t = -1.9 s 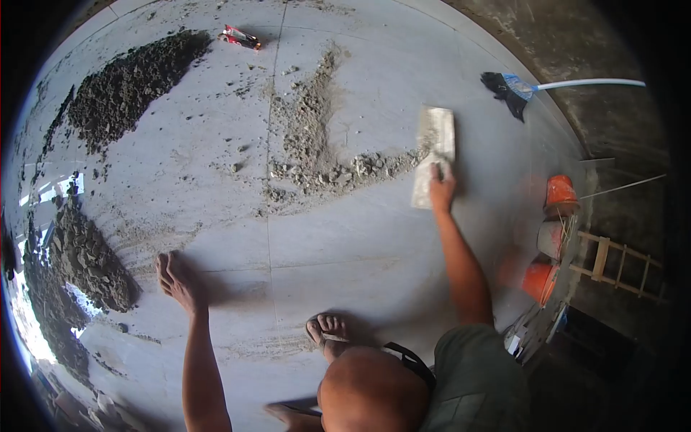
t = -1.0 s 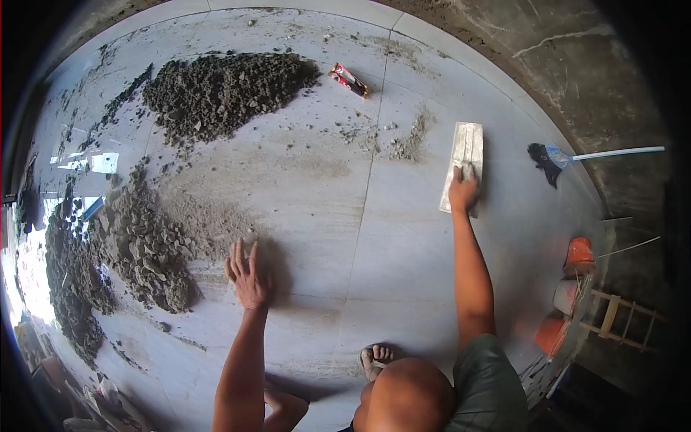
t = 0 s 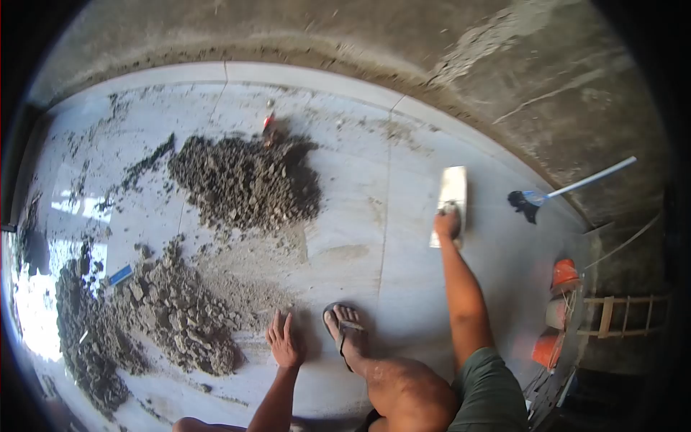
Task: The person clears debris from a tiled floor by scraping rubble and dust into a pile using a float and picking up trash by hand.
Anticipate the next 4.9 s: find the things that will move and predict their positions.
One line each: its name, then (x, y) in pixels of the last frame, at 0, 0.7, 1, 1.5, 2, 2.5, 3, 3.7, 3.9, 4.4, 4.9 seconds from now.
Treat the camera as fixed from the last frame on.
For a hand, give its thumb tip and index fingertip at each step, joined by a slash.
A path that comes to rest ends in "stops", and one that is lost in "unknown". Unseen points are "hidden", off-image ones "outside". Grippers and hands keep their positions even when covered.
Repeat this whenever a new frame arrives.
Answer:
rectangular plastering float: (450, 204) (292, 161) (218, 191) (89, 263) (333, 190) (119, 302) (223, 265) (191, 347) (139, 345) (112, 372) (171, 392)
pile of grey rubble: (173, 313) (173, 313) (173, 313) (173, 313) (173, 313) (161, 340) (171, 346) (162, 337) (118, 326) (107, 325) (107, 325)
left hand: (297, 334)/(289, 314) (283, 338)/(272, 317) (275, 337)/(264, 317) (271, 335)/(253, 319) (275, 336)/(263, 319) (275, 339)/(267, 329) (262, 342)/(252, 336) (249, 422)/(243, 427) (248, 421)/(241, 427) (249, 425)/(243, 430) (248, 429)/outside
right hand: (441, 210)/(453, 205) (281, 172)/(298, 169) (209, 200)/(218, 203) (88, 278)/(96, 267) (336, 204)/(341, 187) (124, 328)/(124, 316) (241, 268)/(235, 265) (200, 338)/(199, 342) (147, 336)/(147, 338) (122, 368)/(118, 361) (183, 388)/(179, 387)

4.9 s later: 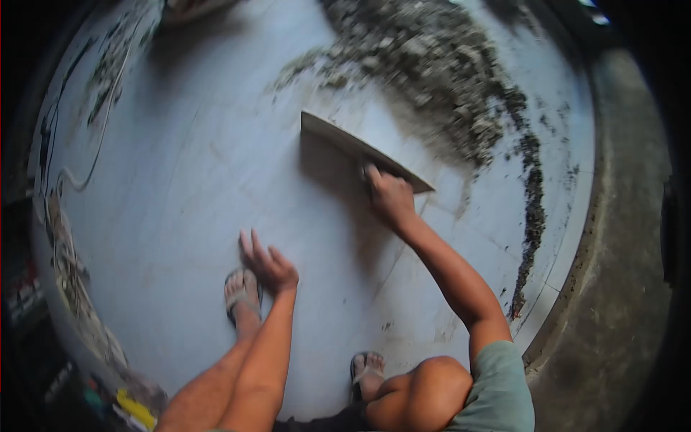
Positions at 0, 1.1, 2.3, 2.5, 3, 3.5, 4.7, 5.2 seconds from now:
rectangular plastering float: (365, 153) (444, 381) (552, 220) (522, 248) (511, 65) (529, 41) (454, 73) outside
pile of grey rubble: (421, 65) (421, 65) (421, 65) (421, 65) (429, 46) (469, 29) (403, 23) (373, 7)
left hand: (270, 246)/(252, 231) (385, 153)/(371, 135) (410, 148)/(397, 129) (414, 146)/(401, 127) (419, 145)/(404, 124) (416, 145)/(402, 124) (341, 99)/(320, 92) (341, 96)/(317, 88)
right hand: (370, 183)/(370, 175) (453, 380)/(441, 386) (550, 218)/(547, 226) (519, 244)/(522, 246) (498, 54)/(499, 64) (523, 55)/(526, 48) (462, 83)/(462, 83) outside

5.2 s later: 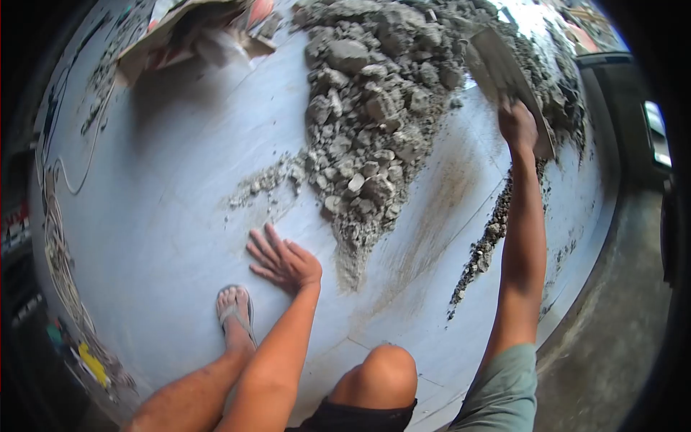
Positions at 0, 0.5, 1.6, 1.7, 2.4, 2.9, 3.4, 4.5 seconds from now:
rectangular plastering float: (511, 92) (391, 325) (300, 238) (280, 244) (332, 94) (429, 27) (386, 10) outside
torn cement bag: (200, 35) (200, 35) (200, 35) (200, 35) (200, 35) (200, 35) (200, 35) (208, 15)
pile of grey rubble: (378, 103) (378, 103) (378, 103) (378, 103) (423, 48) (486, 34) (481, 25) (481, 25)
left hand: (287, 242)/(265, 226) (287, 242)/(266, 226) (191, 239)/(173, 232) (190, 236)/(171, 230) (182, 187)/(163, 183) (194, 118)/(176, 122) (195, 118)/(176, 121) (199, 115)/(178, 121)
right hand: (503, 97)/(511, 108) (390, 345)/(395, 334) (300, 274)/(309, 264) (283, 271)/(290, 258) (319, 131)/(318, 120) (416, 47)/(424, 43) (372, 24)/(380, 31) outside

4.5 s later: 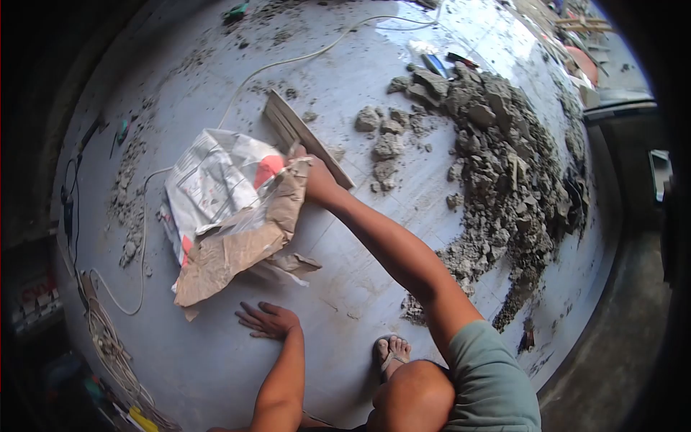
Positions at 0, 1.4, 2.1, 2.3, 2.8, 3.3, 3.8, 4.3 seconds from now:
rectangular plastering float: (308, 138) (426, 373) (434, 330) (426, 346) (483, 225) (542, 142) (439, 265) (432, 207)
pile of grey rubble: (502, 173) (502, 173) (484, 236) (488, 216) (496, 181) (529, 208) (535, 188) (535, 188)
right hand: (285, 169)/(294, 157) (425, 401)/(432, 391) (435, 350)/(436, 341) (425, 359)/(430, 346) (476, 243)/(481, 238) (516, 132)/(521, 140) (443, 292)/(452, 291) (426, 227)/(435, 227)

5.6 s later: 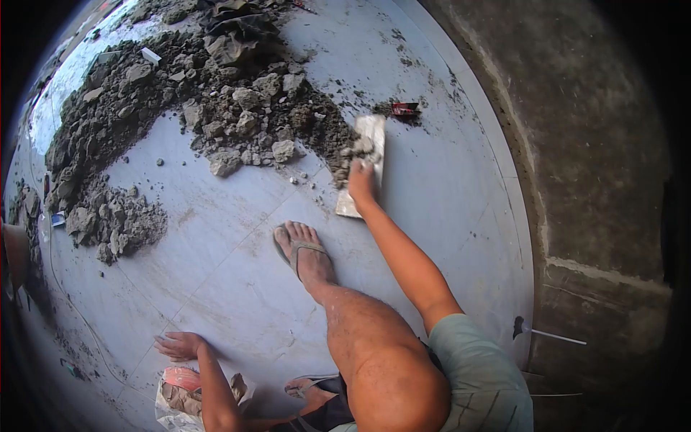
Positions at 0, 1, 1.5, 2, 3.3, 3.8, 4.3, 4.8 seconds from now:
rectangular plastering float: (363, 165) (163, 47) (316, 63) (427, 168) (291, 67) stops
dark dusty rag: (240, 35) (240, 35) (240, 35) (240, 35) (240, 35) hidden outside (478, 244)
left hand: (166, 333)/(154, 336) (138, 258)/(127, 273) (144, 242)/(129, 250) (148, 248)/(133, 252) (138, 259)/(126, 272) (136, 258)/(122, 272) (138, 254)/(124, 268) (142, 247)/(128, 255)
right hand: (354, 160)/(365, 164) (138, 63)/(153, 54) (300, 80)/(312, 77) (428, 158)/(434, 167) outside unknown

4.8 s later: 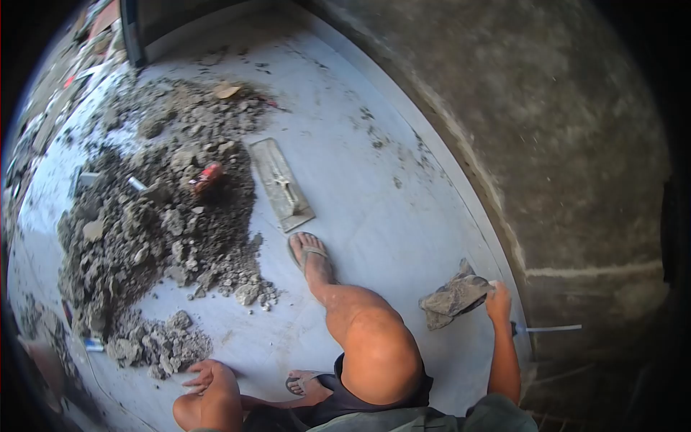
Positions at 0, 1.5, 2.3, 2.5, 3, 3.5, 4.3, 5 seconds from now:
rectangular plastering float: (281, 184) (433, 229) (439, 229) (445, 243) (428, 175) (407, 145) (338, 95) (288, 53)
dark dusty rag: (456, 296) (449, 322) (449, 322) (449, 322) (449, 322) (449, 322) hidden hidden
left hand: (189, 360)/(177, 367) (182, 353)/(170, 361) (314, 215)/(312, 196) (312, 207)/(310, 188) (303, 183)/(299, 165) (301, 184)/(293, 168) (298, 186)/(290, 168) (296, 182)/(286, 168)
right hand: (489, 292)/(492, 282) (431, 227)/(435, 229) (439, 227)/(444, 232) (449, 236)/(450, 242) (430, 170)/(433, 176) (405, 142)/(411, 146) (337, 91)/(341, 93) (283, 50)/(287, 51)

